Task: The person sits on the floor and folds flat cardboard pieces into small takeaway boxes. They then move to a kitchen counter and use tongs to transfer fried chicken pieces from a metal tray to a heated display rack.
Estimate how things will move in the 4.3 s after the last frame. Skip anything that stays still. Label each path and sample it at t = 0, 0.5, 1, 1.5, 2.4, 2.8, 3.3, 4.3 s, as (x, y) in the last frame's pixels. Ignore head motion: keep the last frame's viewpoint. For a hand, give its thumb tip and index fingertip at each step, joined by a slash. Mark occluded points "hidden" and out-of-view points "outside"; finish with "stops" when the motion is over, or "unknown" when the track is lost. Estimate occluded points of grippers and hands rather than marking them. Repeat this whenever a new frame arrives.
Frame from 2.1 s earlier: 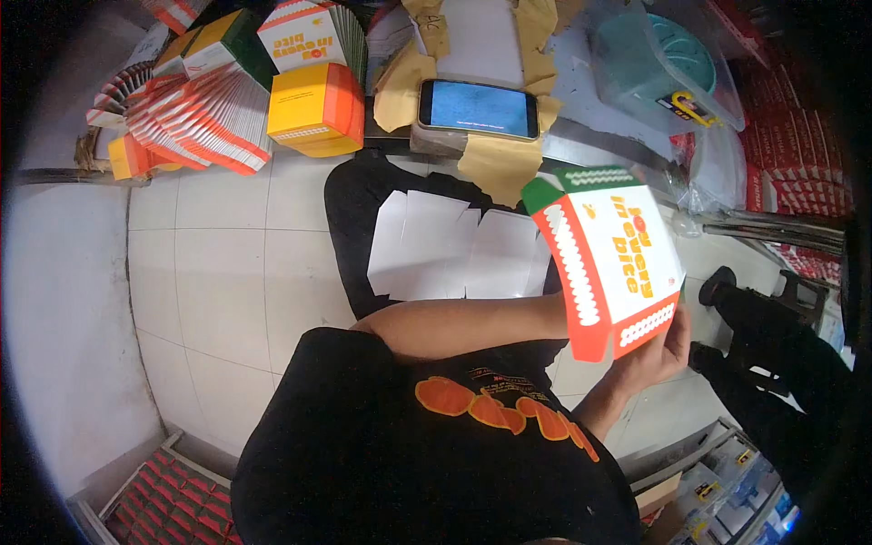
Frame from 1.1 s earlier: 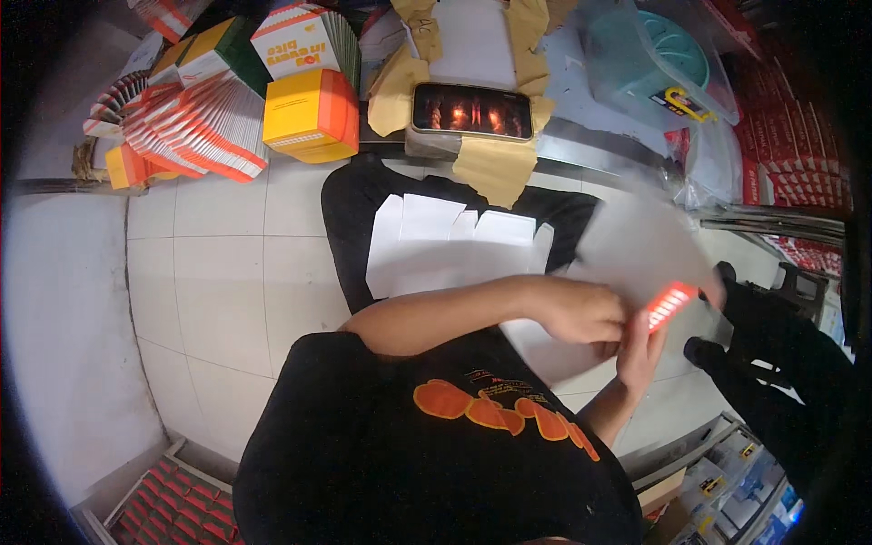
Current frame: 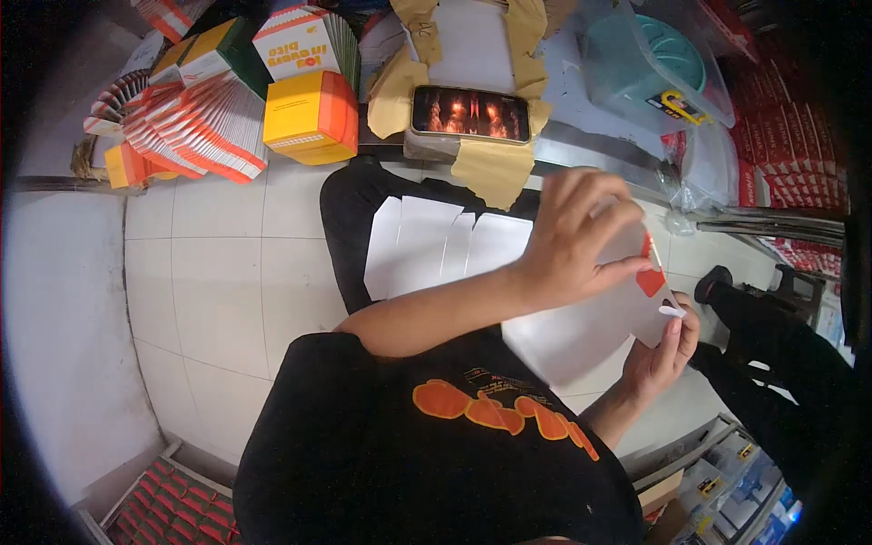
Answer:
printed cardboard takeaway box: (599, 313) (618, 253) (609, 251) (648, 279) (616, 320) (622, 309) (627, 255) (630, 261)
left hand: (640, 238)/(637, 209) (659, 306)/(662, 297) (657, 301)/(659, 294) (638, 248)/(648, 230) (626, 288)/(611, 284) (619, 286)/(609, 281) (607, 273)/(598, 272) (615, 264)/(606, 263)
right hand: (672, 324)/(668, 309) (678, 310)/(678, 298) (658, 301)/(667, 287) (661, 301)/(667, 275) (628, 300)/(636, 297) (631, 299)/(636, 298) (614, 287)/(619, 287) (623, 284)/(627, 286)

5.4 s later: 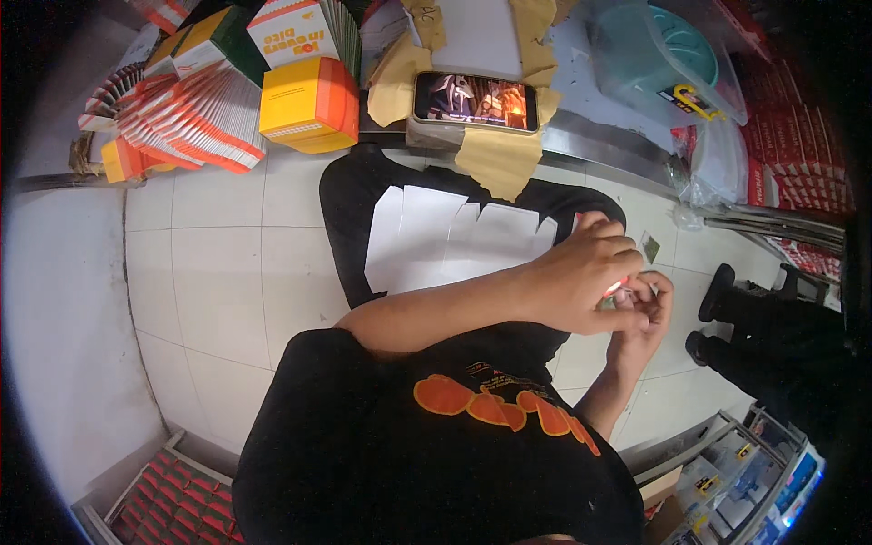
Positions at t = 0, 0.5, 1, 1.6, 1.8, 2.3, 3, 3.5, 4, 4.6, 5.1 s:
printed cardboard takeaway box: (616, 289) (612, 307) (638, 256) (611, 203) (616, 223) (612, 226) (617, 252) (613, 244) (618, 229) (604, 291) (603, 224)
left hand: (630, 305)/(618, 285) (627, 295)/(623, 276) (598, 338)/(628, 209) (616, 251)/(579, 153) (618, 271)/(596, 173) (614, 264)/(587, 178) (615, 293)/(604, 201) (609, 290)/(592, 192) (611, 250)/(588, 171) (622, 298)/(633, 270) (634, 270)/(632, 270)
right hand: (619, 292)/(638, 268) (621, 292)/(635, 260) (678, 289)/(674, 254) (609, 289)/(613, 281) (612, 283)/(620, 278) (612, 280)/(616, 280) (609, 288)/(618, 283) (624, 278)/(637, 259) (646, 289)/(655, 277) (655, 277)/(646, 290) (622, 274)/(645, 250)

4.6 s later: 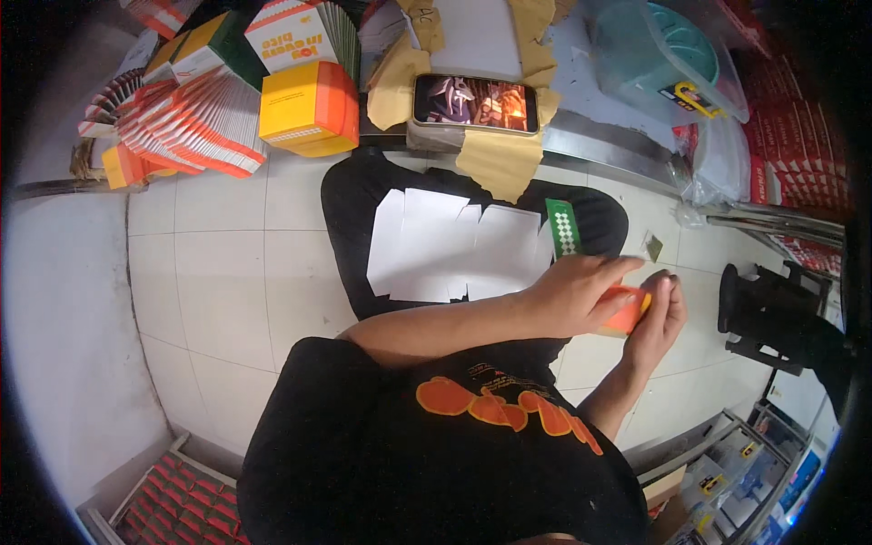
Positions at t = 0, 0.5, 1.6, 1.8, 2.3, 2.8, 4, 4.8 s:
printed cardboard takeaway box: (606, 293) (605, 225) (586, 213) (612, 198) (642, 279) (566, 261) (292, 80) (296, 108)
left hand: (625, 299)/(635, 271) (636, 272)/(634, 272) (633, 267)/(640, 255) (638, 254)/(637, 244) (574, 208)/(594, 186) (552, 229)/(550, 196) (280, 76)/(278, 68) (277, 91)/(285, 90)
right hand: (658, 278)/(649, 292) (625, 276)/(648, 252) (615, 273)/(634, 251) (593, 278)/(636, 251) (679, 299)/(667, 266) (599, 248)/(596, 234) (311, 69)/(332, 53) (257, 78)/(279, 44)

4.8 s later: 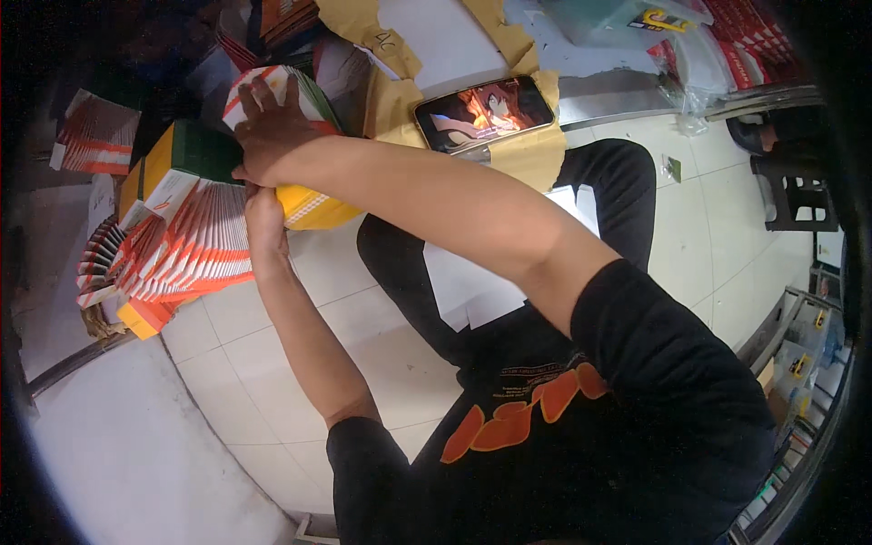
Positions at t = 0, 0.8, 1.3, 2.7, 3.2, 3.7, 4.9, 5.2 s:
printed cardboard takeaway box: (300, 184) (292, 151) (307, 176) stops
printed cardboard takeaway box: (490, 279) (520, 258) (526, 257) (635, 273) (670, 205) (645, 196) (641, 225) (636, 192)
left hand: (268, 172)/(274, 167) (267, 153)/(238, 158) (453, 295)/(405, 278) (650, 287)/(648, 283) (725, 302)/(728, 300) (718, 281)/(717, 236) (690, 285)/(692, 272) (701, 263)/(700, 246)
right hand: (242, 170)/(246, 127) (495, 317)/(475, 293) (500, 293)/(492, 287) (654, 293)/(660, 289) (749, 293)/(762, 266) (711, 248)/(721, 224) (707, 245)/(696, 242) (694, 245)/(696, 228)

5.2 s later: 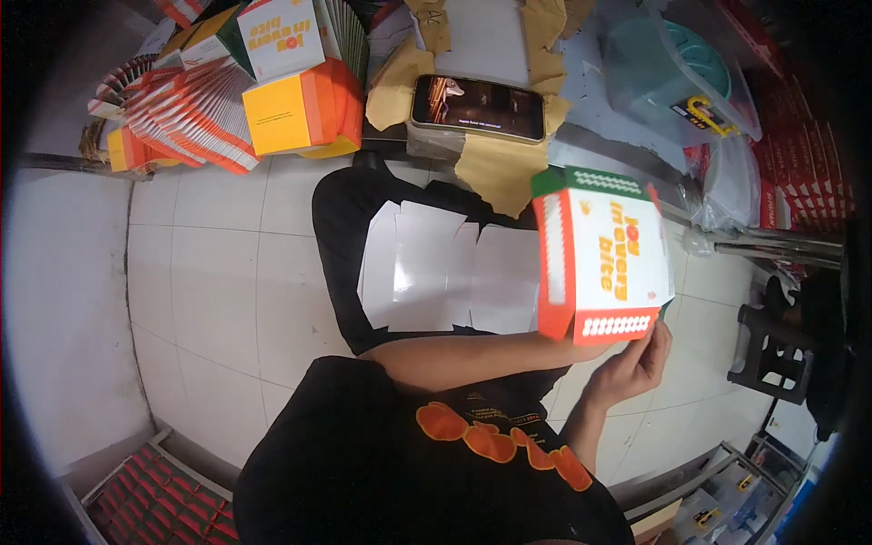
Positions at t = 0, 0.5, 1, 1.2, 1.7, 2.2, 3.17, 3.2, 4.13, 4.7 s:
printed cardboard takeaway box: (604, 256) (627, 297) (579, 366) (584, 368) (603, 289) (596, 309) (656, 317) (658, 317) (613, 286) (666, 307)
left hand: (643, 346)/(649, 330) (632, 356)/(621, 352) (617, 305)/(650, 297) (613, 321)/(640, 312) (656, 305)/(658, 292) (658, 341)/(668, 334) (650, 312)/(662, 285) (648, 323)/(663, 298) (641, 378)/(639, 356) (604, 381)/(645, 253)
right hand: (643, 329)/(652, 315) (634, 351)/(645, 321) (627, 330)/(638, 323) (661, 328)/(657, 323) (678, 346)/(678, 334) (673, 346)/(670, 337) (646, 341)/(649, 324) (644, 339)/(649, 321) (643, 366)/(656, 338) (692, 365)/(698, 321)

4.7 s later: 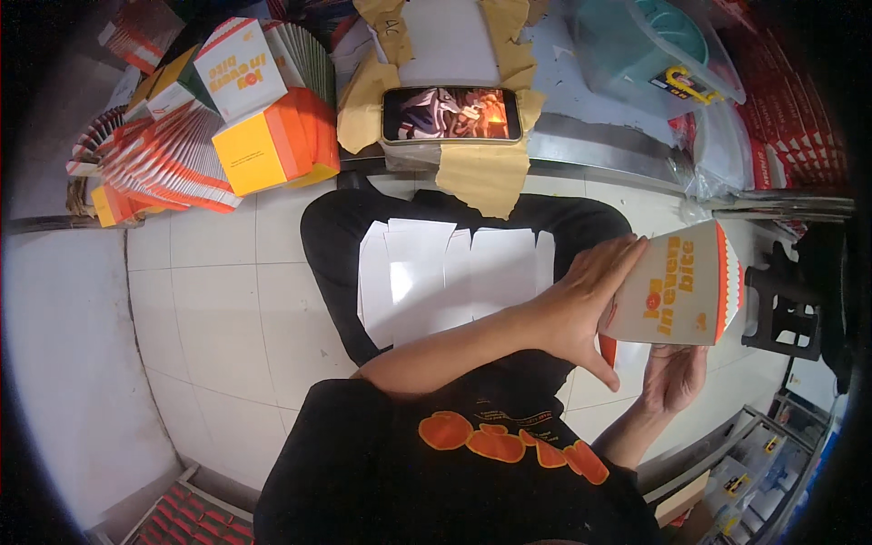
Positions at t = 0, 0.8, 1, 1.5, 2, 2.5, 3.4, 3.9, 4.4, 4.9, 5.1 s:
printed cardboard takeaway box: (668, 293) (632, 254) (634, 258) (626, 266) (629, 277) (611, 275) (579, 260) (578, 258) (654, 236) (639, 251) (640, 279)
left hand: (613, 374)/(640, 241) (630, 299)/(595, 220) (622, 309)/(599, 224) (618, 308)/(611, 236) (619, 310)/(612, 242) (599, 311)/(591, 234) (411, 157)/(413, 87) (416, 161)/(417, 88) (560, 303)/(543, 173) (630, 267)/(601, 215) (641, 313)/(649, 241)
right hand: (700, 348)/(702, 303) (616, 328)/(617, 324) (625, 323)/(627, 322) (635, 314)/(637, 307) (631, 315)/(634, 317) (613, 323)/(633, 298) (613, 285)/(619, 269) (612, 283)/(618, 266) (644, 304)/(672, 287) (671, 337)/(675, 320) (666, 337)/(674, 337)

